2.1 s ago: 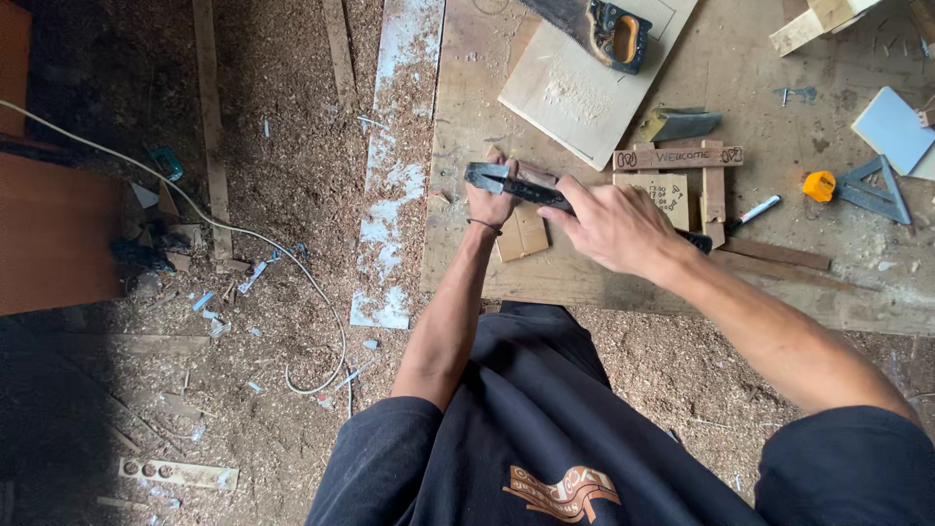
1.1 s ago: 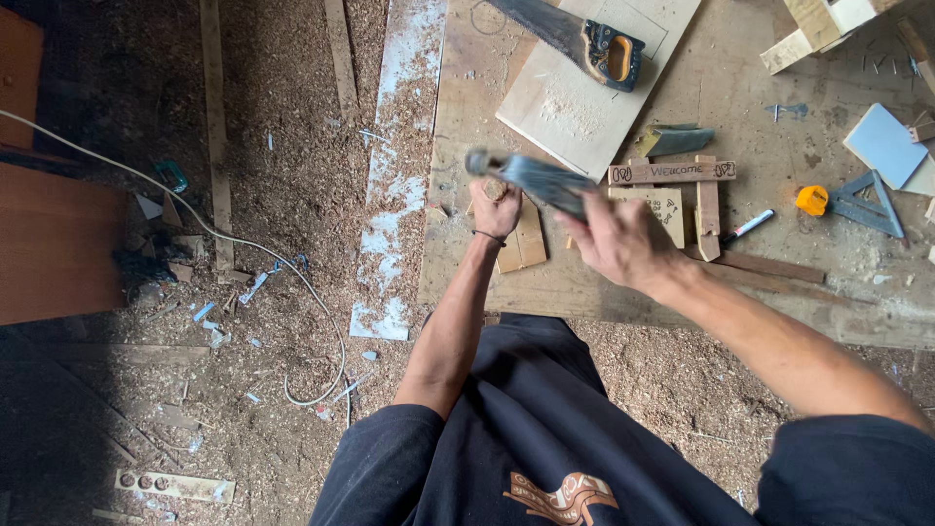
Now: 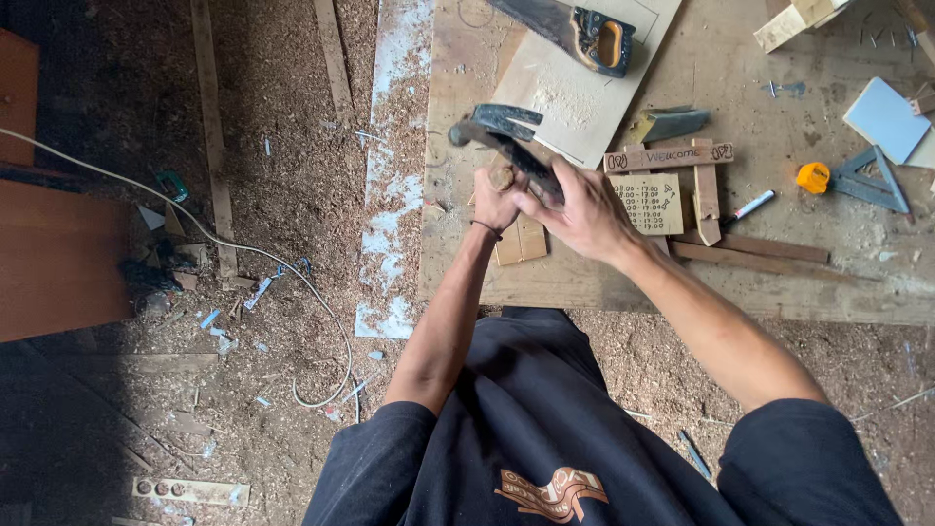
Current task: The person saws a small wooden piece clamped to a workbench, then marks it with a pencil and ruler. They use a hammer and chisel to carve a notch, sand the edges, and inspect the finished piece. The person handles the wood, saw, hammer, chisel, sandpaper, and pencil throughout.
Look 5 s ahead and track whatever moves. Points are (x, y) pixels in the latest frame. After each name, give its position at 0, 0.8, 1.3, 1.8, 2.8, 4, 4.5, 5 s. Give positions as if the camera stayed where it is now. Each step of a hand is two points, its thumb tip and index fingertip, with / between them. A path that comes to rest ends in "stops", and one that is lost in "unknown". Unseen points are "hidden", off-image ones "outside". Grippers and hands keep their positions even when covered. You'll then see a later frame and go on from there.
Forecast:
claw hammer with black handle: (523, 158) (614, 99) (646, 110) (694, 140) (795, 155) (767, 140) outside outside
chisel with wooden handle: (501, 178) (559, 173) (574, 187) (590, 215) (646, 186) hidden hidden hidden
arrow-shaped plywood piece: (511, 231) (511, 231) (511, 231) (564, 163) (583, 190) (733, 141) outside (845, 140)
left hand: (525, 172)/(521, 178) (506, 234)/(488, 181) (520, 236)/(509, 184) (529, 246)/(505, 185) (516, 188)/(498, 190) (589, 175)/(581, 174) (643, 132)/(632, 148) (645, 140)/(630, 165)
right hand: (515, 198)/(540, 172) (570, 163)/(598, 153) (584, 184)/(612, 172) (603, 236)/(628, 218) (684, 205)/(704, 200) (662, 166)/(666, 173) (716, 159)/(697, 147) (671, 193)/(680, 215)

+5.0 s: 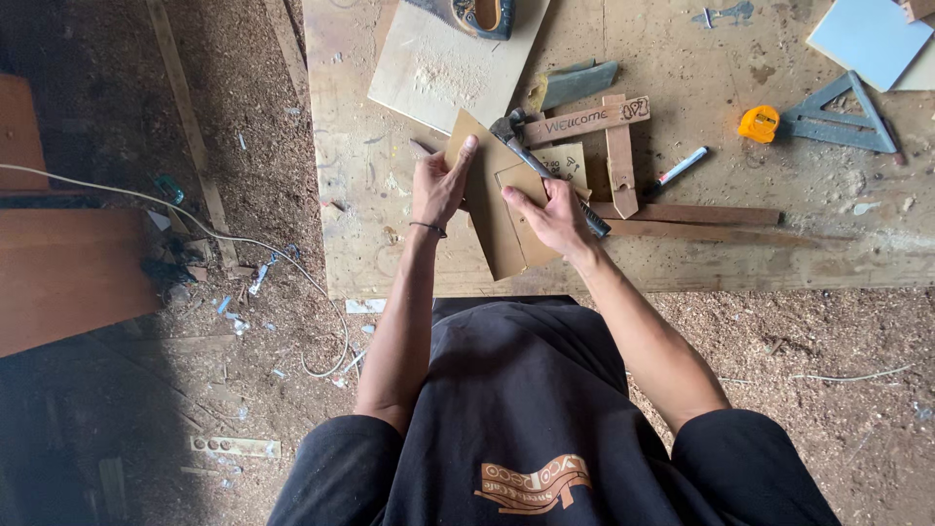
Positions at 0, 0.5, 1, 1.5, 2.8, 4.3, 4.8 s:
arrow-shaped plywood piece: (485, 187) (482, 161) (478, 165) (466, 151) (469, 172) (388, 245) (422, 242)
small plywood offcut: hidden hidden hidden hidden (513, 204) (447, 225) (447, 225)
left hand: (467, 140)/(471, 164) (455, 158)/(474, 202) (452, 155)/(484, 189) (445, 145)/(464, 171) (449, 154)/(481, 184) (405, 251)/(398, 269) (413, 229)/(432, 249)
right hand: (507, 194)/(529, 213) (505, 181)/(515, 206) (501, 175)/(515, 203) (489, 161)/(514, 182) (491, 176)/(487, 171) (431, 210)/(433, 199) (482, 220)/(482, 214)

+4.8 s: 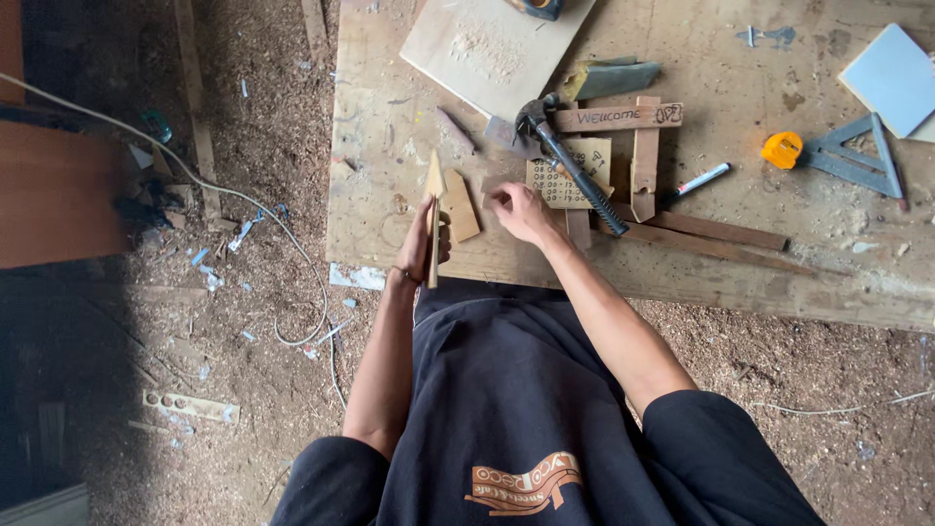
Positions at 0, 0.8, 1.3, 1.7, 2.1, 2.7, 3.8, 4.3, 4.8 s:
chisel with wooden handle: (514, 139) (528, 161) (498, 214) (468, 225) (462, 224) (453, 234) (418, 234) (381, 220) (370, 220)
arrow-shaped plywood piece: (435, 213) (413, 199) (416, 204) (419, 203) (415, 185) (404, 181) (429, 206) stops
left hand: (428, 198)/(445, 221) (417, 213)/(419, 213) (405, 198)/(432, 210) (405, 194)/(430, 212) (402, 187)/(432, 187) (396, 191)/(428, 196) (416, 211)/(448, 215) stops
right hand: (498, 201)/(498, 196) (550, 179)/(558, 165) (506, 228)/(522, 232) (468, 234)/(486, 236) (465, 236)/(483, 241) (467, 246)/(477, 239) (435, 242)/(443, 231) (403, 235)/(406, 215) (394, 235)/(399, 212)

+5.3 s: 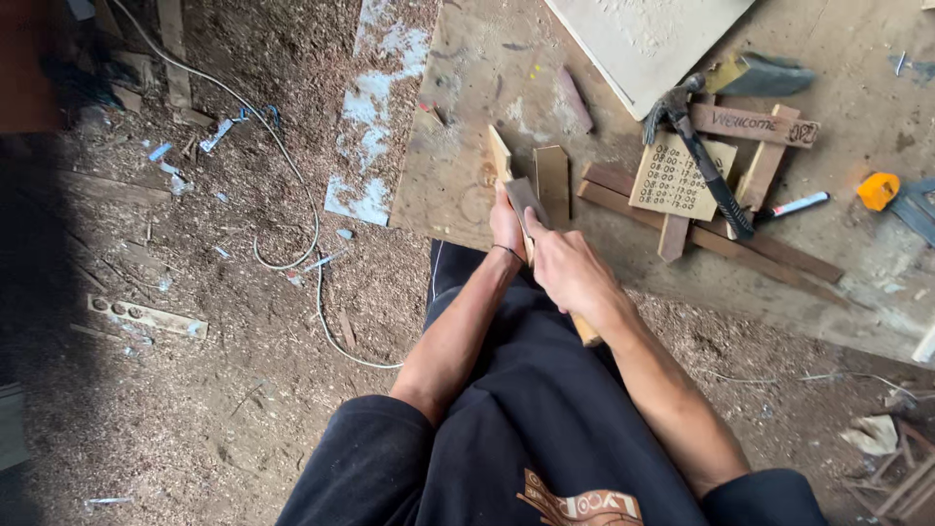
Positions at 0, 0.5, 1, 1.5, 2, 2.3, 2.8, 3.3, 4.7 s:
claw hammer with black handle: (701, 161) (701, 161) (701, 161) (701, 161) (701, 161) (694, 158) (725, 276) (627, 290) (644, 339)
chisel with wooden handle: (544, 248) (534, 254) (547, 254) (550, 268) (550, 266) (549, 267) (554, 261) (552, 264) (549, 290)
arrow-shaped plywood piece: (503, 169) (498, 186) (506, 167) (514, 171) (521, 171) (523, 175) (520, 170) (514, 172) (517, 231)
left hand: (492, 182)/(525, 189) (486, 193)/(508, 203) (492, 226)/(496, 191) (530, 244)/(544, 211) (534, 235)/(549, 212) (534, 236)/(548, 212) (533, 229)/(548, 205) (530, 230)/(545, 205) (576, 303)/(559, 296)
right hand: (536, 247)/(529, 207) (523, 249)/(521, 213) (539, 240)/(536, 208) (541, 240)/(556, 230) (682, 163)/(688, 152) (682, 155)/(701, 146) (675, 305)/(671, 278) (549, 313)/(591, 305) (595, 350)/(624, 342)

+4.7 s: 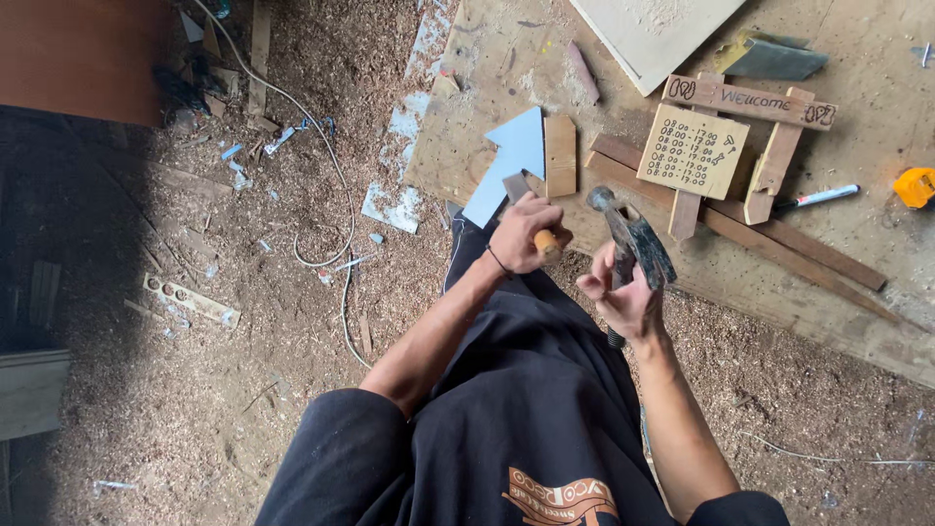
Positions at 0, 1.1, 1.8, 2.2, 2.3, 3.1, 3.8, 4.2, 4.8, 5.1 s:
claw hammer with black handle: (625, 263) (672, 215) (651, 207) (632, 164) (628, 158) (639, 170) stops
chisel with wooden handle: (535, 219) (611, 172) (604, 164) (592, 158) stops
arrow-shaped plywood piece: (508, 161) (514, 150) (492, 139) (510, 147) (503, 147) (535, 170) (544, 162) (487, 149) (468, 110) (468, 109)
rolled piece of sandpaper: (583, 72) (583, 72) (583, 72) (583, 72) (583, 72) (583, 72) (583, 72) (583, 72) (474, 100) (460, 100)
left hand: (564, 241)/(547, 231) (503, 197)/(479, 174) (482, 171)/(477, 182) (501, 176)/(506, 172) (496, 177)/(501, 175) (515, 175)/(530, 188) (527, 166)/(538, 183) (488, 181)/(493, 181) (459, 142)/(457, 138) (459, 142)/(454, 157)
right hand: (573, 268)/(607, 270) (639, 202)/(661, 202) (636, 175)/(650, 182) (615, 156)/(631, 160) (612, 153)/(629, 153) (628, 182)/(648, 169) (641, 151)/(646, 148) (573, 81)/(588, 56) (486, 113)/(481, 92) (464, 108)/(454, 96)

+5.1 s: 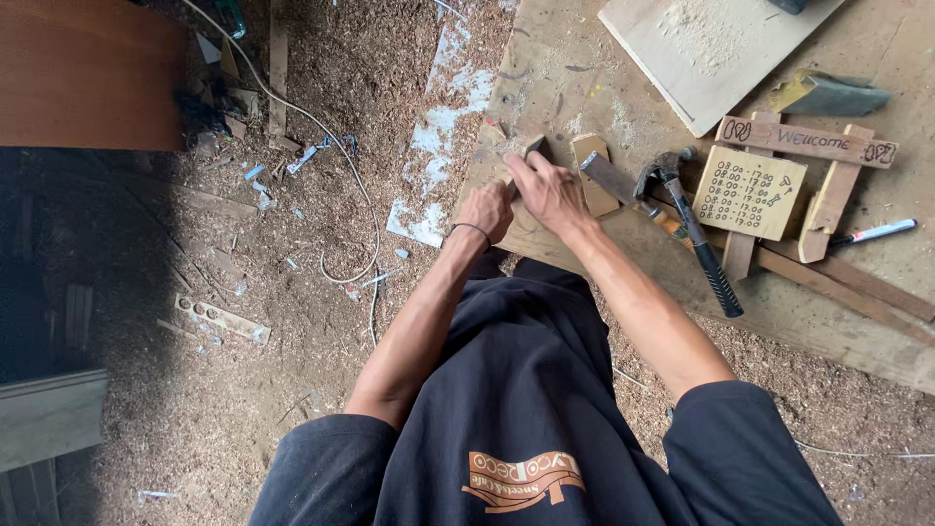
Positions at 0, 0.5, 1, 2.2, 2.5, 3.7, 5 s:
arrow-shaped plywood piece: (519, 164) (521, 160) (520, 162) (522, 157) (524, 164) (487, 155) (489, 144)
rolled piece of sandpaper: (514, 161) (509, 159) (505, 157) (502, 144) (506, 161) (506, 130) hidden
left hand: (506, 191)/(500, 205) (503, 184)/(497, 195) (503, 188)/(497, 196) (502, 178)/(492, 192) (509, 184)/(495, 192) (470, 168)/(453, 171) (483, 176)/(465, 180)
right hand: (520, 170)/(509, 158) (511, 170)/(505, 159) (512, 174)/(503, 162) (514, 161)/(504, 144) (513, 166)/(501, 149) (507, 144)/(505, 118) (473, 148)/(465, 135)

